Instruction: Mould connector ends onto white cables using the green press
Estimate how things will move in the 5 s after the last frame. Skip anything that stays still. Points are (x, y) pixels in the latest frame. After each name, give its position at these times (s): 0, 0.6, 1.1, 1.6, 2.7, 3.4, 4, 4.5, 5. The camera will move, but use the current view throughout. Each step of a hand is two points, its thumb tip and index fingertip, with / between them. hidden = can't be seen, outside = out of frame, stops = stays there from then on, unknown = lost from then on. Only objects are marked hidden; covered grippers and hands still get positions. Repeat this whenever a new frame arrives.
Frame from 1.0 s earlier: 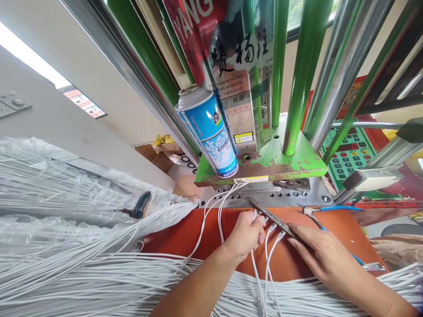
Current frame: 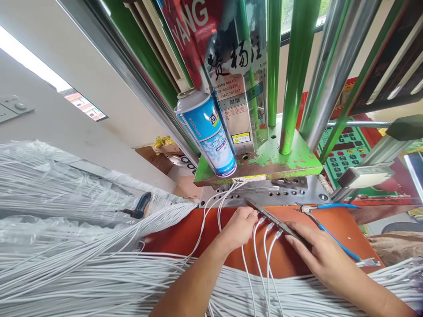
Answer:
metal jig bar with pins: (274, 220) (273, 224) (271, 219) (270, 219) (280, 238) stops
metal jig bar with pins: hidden hidden hidden hidden hidden (266, 188) (270, 201) (274, 213) (274, 213)
bunch of four white cables: (215, 201) (215, 201) (215, 201) (215, 201) (232, 191) (258, 234) (260, 251) (236, 251) (244, 266)
bunch of four white cables: (259, 248) (258, 255) (264, 250) (262, 252) (266, 254) stops
left hand: (258, 209)/(255, 224) (254, 219)/(255, 229) (270, 238)/(267, 244) (263, 238)/(265, 244) (243, 188)/(242, 190) (264, 240)/(263, 256) (268, 278)/(253, 294) (242, 253)/(237, 263) (256, 268)/(255, 259)
right hand: (289, 238)/(283, 235) (285, 246)/(276, 241) (286, 237)/(277, 230) (285, 240)/(279, 241) unknown

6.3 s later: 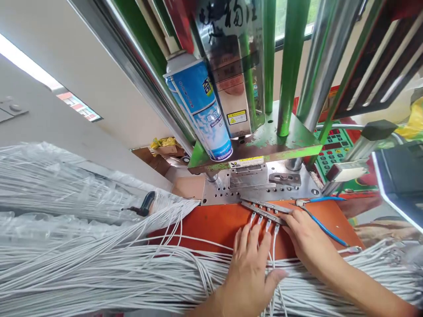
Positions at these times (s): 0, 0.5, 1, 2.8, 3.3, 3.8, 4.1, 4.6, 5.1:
bunch of four white cables: (261, 242) (254, 195) (253, 191) (219, 199) stops
bunch of four white cables: hidden hidden hidden hidden hidden (257, 251) (249, 263) (261, 274) (274, 302)
left hand: (289, 281)/(275, 241) (263, 195)/(257, 201) (248, 180)/(252, 170) unknown

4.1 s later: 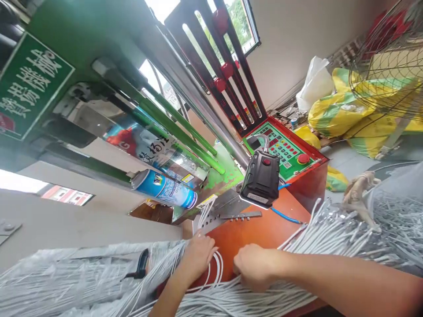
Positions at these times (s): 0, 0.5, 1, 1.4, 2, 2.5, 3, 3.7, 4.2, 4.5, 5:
bunch of four white cables: (235, 275) (231, 275) (254, 297) (250, 274) (238, 248) (238, 254) (239, 250) (237, 255) (238, 251) (236, 253) (239, 251)
left hand: (215, 245)/(213, 251) (227, 288)/(229, 278) (263, 307)/outside (253, 251)/(264, 268) (240, 223)/(244, 232) (241, 227)/(245, 234) (241, 225)/(246, 238) (237, 225)/(241, 236) (229, 224)/(232, 232) (232, 224)/(234, 232) (224, 224)/(227, 231)
right hand: (247, 283)/(246, 279) (242, 267)/(254, 270) (269, 257)/(279, 270) (237, 231)/(234, 226) (254, 223)/(257, 226) (252, 224)/(256, 227) (250, 225)/(254, 230) (248, 230)/(248, 232) (249, 226)/(250, 225) (248, 232)/(247, 230) (249, 227)/(247, 225)

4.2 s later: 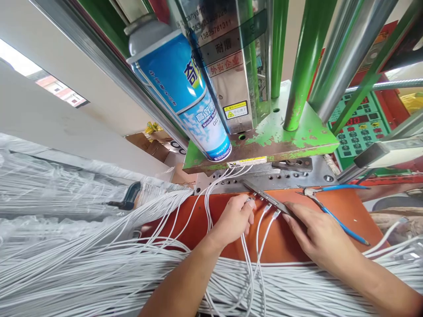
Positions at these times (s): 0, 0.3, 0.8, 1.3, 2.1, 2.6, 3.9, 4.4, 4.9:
metal jig bar with pins: (270, 200) (265, 201) (268, 201) (266, 207) (264, 206) (262, 205) (269, 209) stops
bunch of four white cables: (209, 191) (209, 191) (209, 191) (209, 191) (209, 191) (209, 191) (244, 184) (246, 183) (243, 181)
bunch of four white cables: (252, 233) (249, 235) (252, 233) (252, 237) (257, 238) (256, 237) (261, 233) stops
left hand: (253, 201)/(253, 210) (258, 202)/(257, 213) (245, 197)/(246, 207) (251, 198)/(249, 210) (265, 225)/(261, 230) (272, 219)/(267, 228) (264, 168)/(256, 175) (265, 169)/(258, 175) (248, 155)/(253, 161)
right hand: (286, 217)/(281, 214) (281, 223)/(275, 218) (286, 218)/(278, 212) (283, 227)/(278, 226) (282, 220)/(277, 216) (281, 218)/(276, 215) (284, 217)/(277, 209) unknown

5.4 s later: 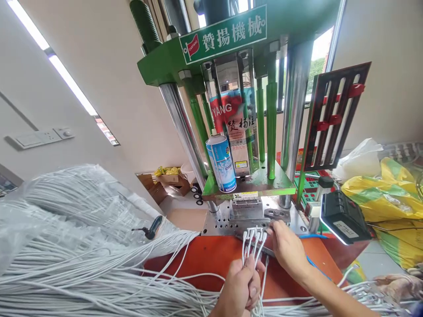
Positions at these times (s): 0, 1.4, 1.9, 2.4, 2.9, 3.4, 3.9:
metal jig bar with pins: (259, 225) (264, 234) stops
metal jig bar with pins: (264, 250) (264, 250) (264, 250) (258, 245) (263, 240) hidden hidden
bunch of four white cables: (252, 262) (237, 286) (250, 302) (192, 216) (178, 244) (178, 244) hidden
bunch of four white cables: (263, 286) (263, 286) (263, 286) (263, 286) (263, 279) (252, 223) (249, 228)
left hand: (253, 253)/(262, 269) (239, 272)/(250, 267) (250, 279)/(258, 273) (208, 230)/(191, 211) (276, 307)/(264, 300) (258, 215)/(255, 222) (247, 212)/(250, 201)

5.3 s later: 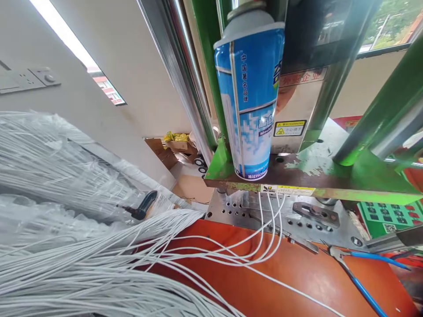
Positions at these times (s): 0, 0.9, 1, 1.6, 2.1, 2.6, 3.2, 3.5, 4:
metal jig bar with pins: (291, 237) (291, 237) (291, 237) (291, 237) (291, 237) (291, 237) (291, 237) (303, 245) (314, 267)
bunch of four white cables: hidden hidden hidden (253, 307) outside outside outside (295, 300) (290, 305)

